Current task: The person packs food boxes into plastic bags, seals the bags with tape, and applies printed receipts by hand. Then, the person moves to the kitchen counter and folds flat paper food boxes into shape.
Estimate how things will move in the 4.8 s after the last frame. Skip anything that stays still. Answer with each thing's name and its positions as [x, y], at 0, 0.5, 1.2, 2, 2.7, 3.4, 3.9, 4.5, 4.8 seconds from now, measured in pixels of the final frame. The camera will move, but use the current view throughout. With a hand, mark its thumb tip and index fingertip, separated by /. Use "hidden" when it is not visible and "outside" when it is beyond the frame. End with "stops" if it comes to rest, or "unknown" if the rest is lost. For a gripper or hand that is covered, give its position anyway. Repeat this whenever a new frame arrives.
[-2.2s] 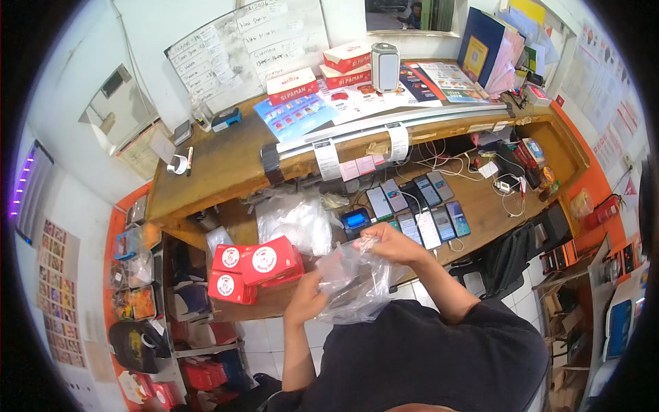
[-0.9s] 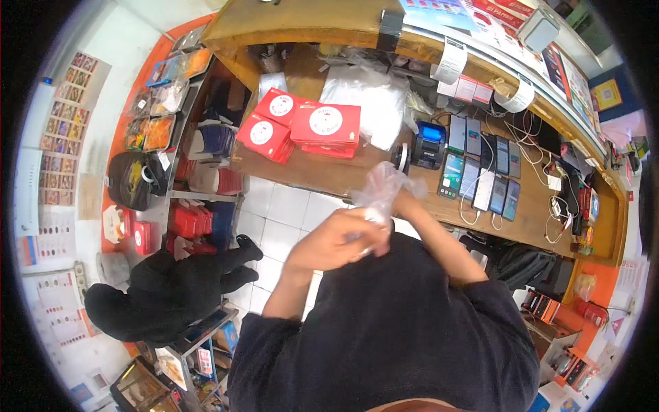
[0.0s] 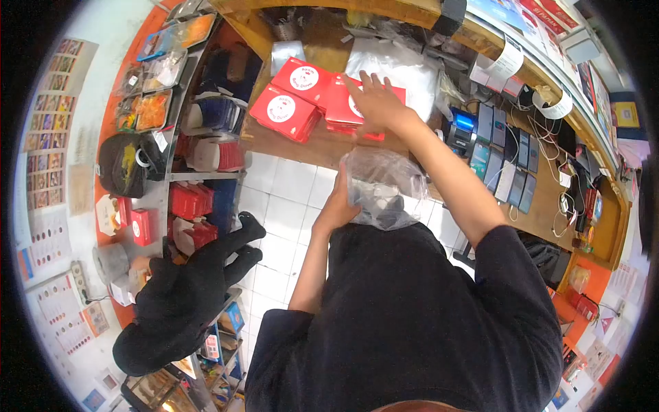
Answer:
small clear plastic bag: [384, 188] [399, 166] [373, 171] [363, 152] [357, 170] [371, 174] [369, 169] [362, 170] [360, 166]
red food box: [364, 103] [358, 175] [369, 175] [367, 149] [361, 164] [369, 173] [389, 168] [382, 167] [380, 166]
left hand: [359, 204]/[340, 162] [345, 192]/[346, 146] [323, 174]/[330, 136] [318, 159]/[332, 133] [306, 172]/[319, 146] [346, 211]/[321, 163] [382, 177]/[381, 164] [370, 166]/[363, 159] [371, 168]/[362, 158]
right hand: [359, 122]/[347, 75] [361, 207]/[374, 136] [362, 184]/[354, 161] [444, 105]/[450, 105] [389, 171]/[393, 166] [412, 197]/[412, 171] [363, 177]/[364, 162] [443, 80]/[443, 80] [443, 85]/[441, 83]

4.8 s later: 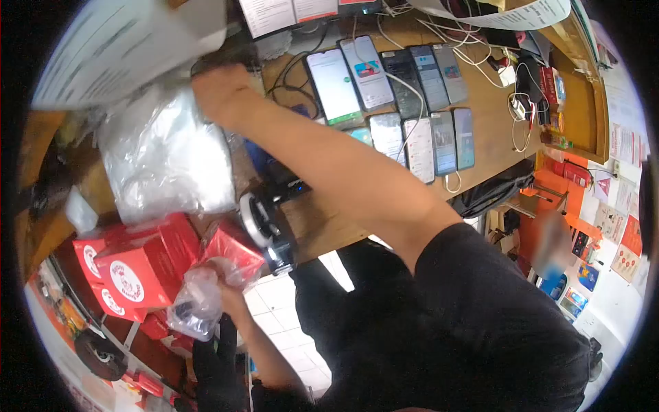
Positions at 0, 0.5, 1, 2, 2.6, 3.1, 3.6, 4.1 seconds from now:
small clear plastic bag: [211, 284] [207, 283] [219, 290] [202, 267] [194, 257] [203, 254] [205, 251] [209, 247]
red food box: [233, 253] [231, 257] [228, 260] [227, 248] [218, 248] [227, 242] [223, 248] [218, 254]
left hand: [223, 275]/[208, 267] [221, 279]/[199, 269] [224, 288]/[221, 286] [222, 304]/[197, 294] [218, 284]/[193, 275] [232, 305]/[207, 297] [233, 291]/[221, 277] [231, 291]/[225, 283]
right hand: [211, 96]/[211, 91] [215, 80]/[224, 73] [370, 12]/[370, 11] [225, 276]/[224, 269] [229, 285]/[223, 279] [222, 271]/[215, 264] [238, 287]/[236, 278] [242, 291]/[240, 291]

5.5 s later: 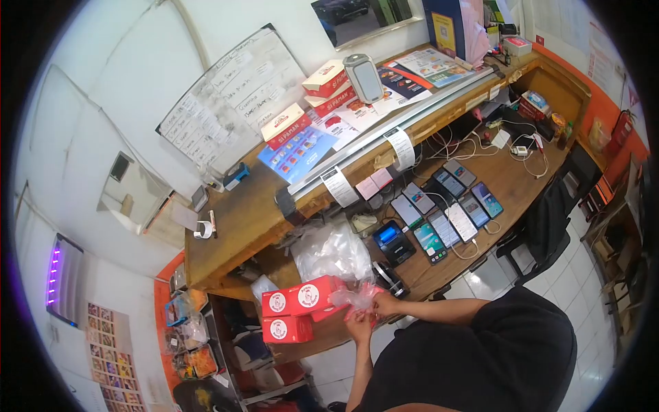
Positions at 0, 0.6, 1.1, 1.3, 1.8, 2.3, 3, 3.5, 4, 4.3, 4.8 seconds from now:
white printed receipt: hidden hidden [385, 7] [395, 22] [408, 42] [469, 256] [406, 305] [399, 314] [410, 321] [396, 326] [362, 320]
left hand: [368, 311]/[364, 310] [359, 314]/[353, 310] [433, 335]/[430, 333] [448, 332]/[446, 330] [443, 345]/[442, 341] [450, 260]/[436, 240] [408, 308]/[407, 302] [403, 302]/[408, 296] [392, 291]/[390, 286] [379, 295]/[379, 291] [358, 321]/[350, 319]
right hand: [370, 313]/[373, 313] [397, 304]/[399, 303] [407, 22]/[396, 33] [395, 16]/[393, 25] [406, 36]/[409, 35] [451, 277]/[443, 273] [393, 292]/[396, 290] [417, 318]/[420, 320] [411, 303]/[415, 303] [403, 293]/[406, 293] [377, 327]/[380, 324]

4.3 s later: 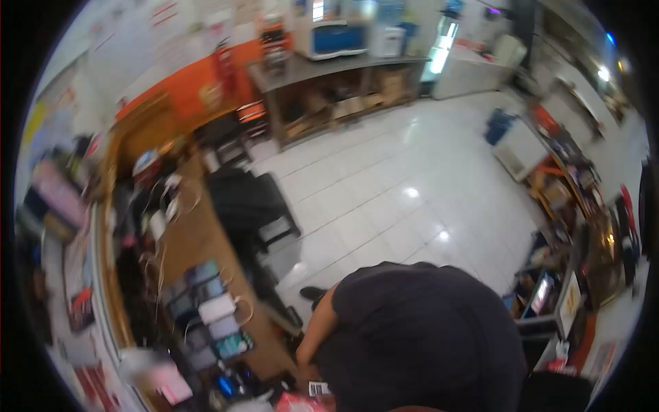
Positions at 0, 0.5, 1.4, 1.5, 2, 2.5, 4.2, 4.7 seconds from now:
small clear plastic bag: [297, 404] [297, 404] outside outside [48, 272] [63, 275] [52, 281] [52, 281]
red food box: [297, 405] [297, 405] outside outside [53, 289] [68, 284] [58, 277] [58, 277]
white printed receipt: [319, 389] [318, 409] outside outside [63, 313] [62, 310] [53, 306] [53, 306]
left hand: [287, 403]/[284, 401] outside outside outside [322, 383]/[321, 385] [336, 335]/[339, 332] [361, 373]/[361, 372] [326, 339]/[319, 341]
right hand: [286, 377]/[286, 373] [325, 396]/[323, 392] outside outside [33, 250]/[38, 255] [56, 272]/[56, 268] [101, 52]/[73, 73] [246, 275]/[253, 262]

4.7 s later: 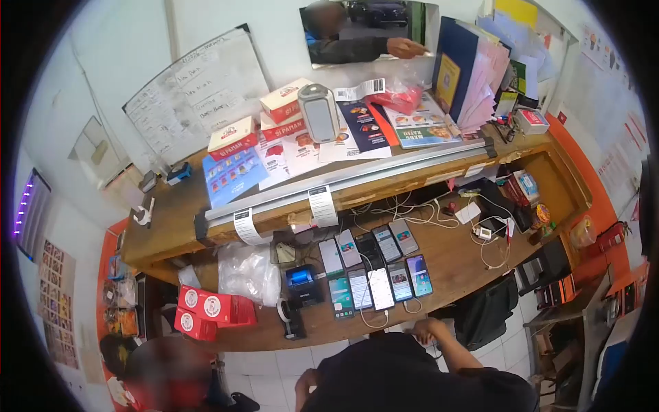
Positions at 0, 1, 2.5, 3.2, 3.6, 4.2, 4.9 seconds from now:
large clear plastic bag: hidden hidden [254, 284] [255, 285] [256, 287] [229, 285] [232, 321]
left hand: [323, 381]/[323, 373] [218, 337]/[222, 336] [246, 292]/[254, 288] [252, 284]/[254, 277] [251, 280]/[256, 279] [193, 286]/[202, 266] [190, 331]/[198, 322]
right hand: [406, 332]/[417, 341] [242, 315]/[247, 309] [250, 247]/[254, 238] [255, 286]/[256, 284] [254, 295]/[255, 292] [243, 294]/[240, 288] [279, 324]/[277, 289]

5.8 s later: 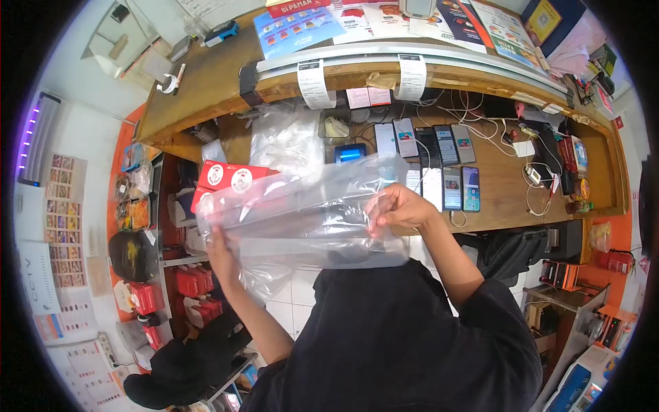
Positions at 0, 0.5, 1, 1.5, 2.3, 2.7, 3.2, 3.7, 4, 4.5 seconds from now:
large clear plastic bag: [304, 225] [361, 223] [360, 213] [415, 226] [330, 251] [333, 266] [233, 270] [229, 244] [211, 241] [234, 257]
red food box: [244, 180] [244, 180] [244, 180] [244, 180] [244, 180] [244, 180] [244, 180] [239, 180] [232, 224] [272, 244]
left hand: [216, 227]/[225, 228] [356, 244]/[345, 229] [263, 236]/[258, 235] [367, 203]/[348, 157] [261, 274]/[255, 263] [269, 317]/[268, 300] [229, 282]/[219, 260] [225, 263]/[224, 243] [211, 254]/[203, 227] [217, 289]/[193, 267]
right hand: [379, 221]/[370, 216] [339, 241]/[345, 234] [455, 197]/[468, 199] [442, 187]/[451, 178] [365, 254]/[360, 250] [371, 267]/[365, 254] [242, 295]/[247, 279] [237, 195]/[231, 157] [207, 227]/[216, 201] [255, 248]/[262, 222]

